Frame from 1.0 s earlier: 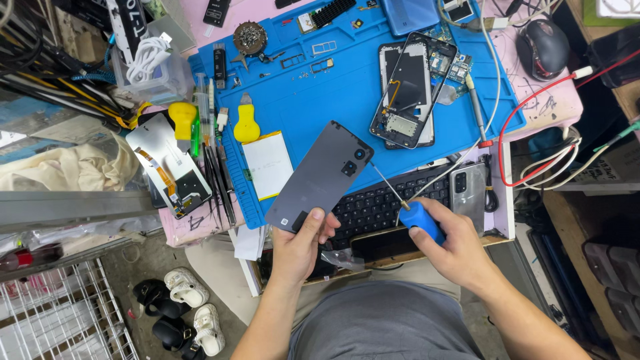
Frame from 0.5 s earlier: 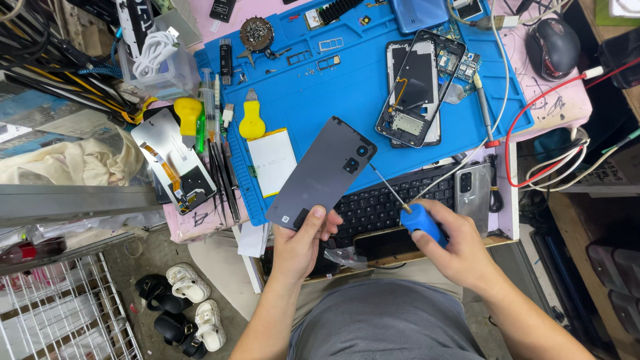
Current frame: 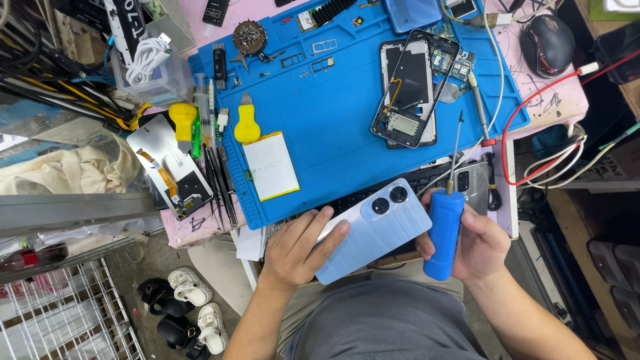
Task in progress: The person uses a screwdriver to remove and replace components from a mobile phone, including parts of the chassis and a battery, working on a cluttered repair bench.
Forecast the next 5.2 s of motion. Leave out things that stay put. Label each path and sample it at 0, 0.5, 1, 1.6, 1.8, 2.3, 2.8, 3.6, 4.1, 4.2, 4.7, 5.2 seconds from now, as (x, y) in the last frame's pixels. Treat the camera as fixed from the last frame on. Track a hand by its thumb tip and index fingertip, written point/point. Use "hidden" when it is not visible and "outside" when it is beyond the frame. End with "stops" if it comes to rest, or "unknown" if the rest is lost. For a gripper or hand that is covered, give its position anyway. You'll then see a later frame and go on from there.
phone back cover, light blue outside and dark gray inside: (368, 230) (377, 224) (358, 217) (370, 229) (383, 250) (427, 250) (410, 225) (371, 197) (391, 177) (389, 175) stops
blue electric screwdriver: (444, 226) (454, 220) (448, 225) (411, 225) (415, 241) (468, 248) (466, 225) (430, 203) (408, 214) (407, 212) (408, 213) (401, 214)
left hand: (330, 230)/(345, 220) (318, 212)/(317, 205) (366, 228)/(368, 155) (337, 202)/(333, 163) (345, 222)/(355, 201) (238, 166)/(230, 168) (324, 174)/(335, 136) (326, 161)/(372, 139) (334, 138)/(389, 134) (335, 139)/(390, 134) (328, 142)/(388, 126) (330, 143)/(388, 135)
right hand: (473, 216)/(425, 199) (436, 225)/(444, 192) (464, 230)/(437, 193) (394, 250)/(397, 216) (400, 259)/(400, 227) (454, 272)/(448, 233) (443, 242)/(442, 210) (407, 203)/(412, 181) (399, 224)/(405, 194) (399, 223)/(405, 195) (399, 222)/(406, 194) (392, 223)/(398, 196)

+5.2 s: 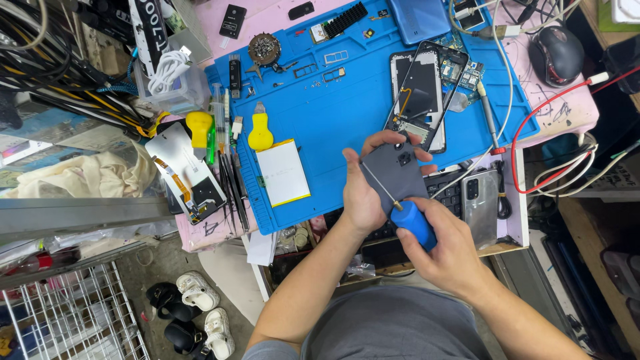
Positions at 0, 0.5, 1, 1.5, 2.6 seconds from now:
left hand: (342, 151)/(399, 143) (334, 155)/(398, 137) (322, 160)/(393, 123) (319, 164)/(394, 128) (380, 176)/(402, 131)

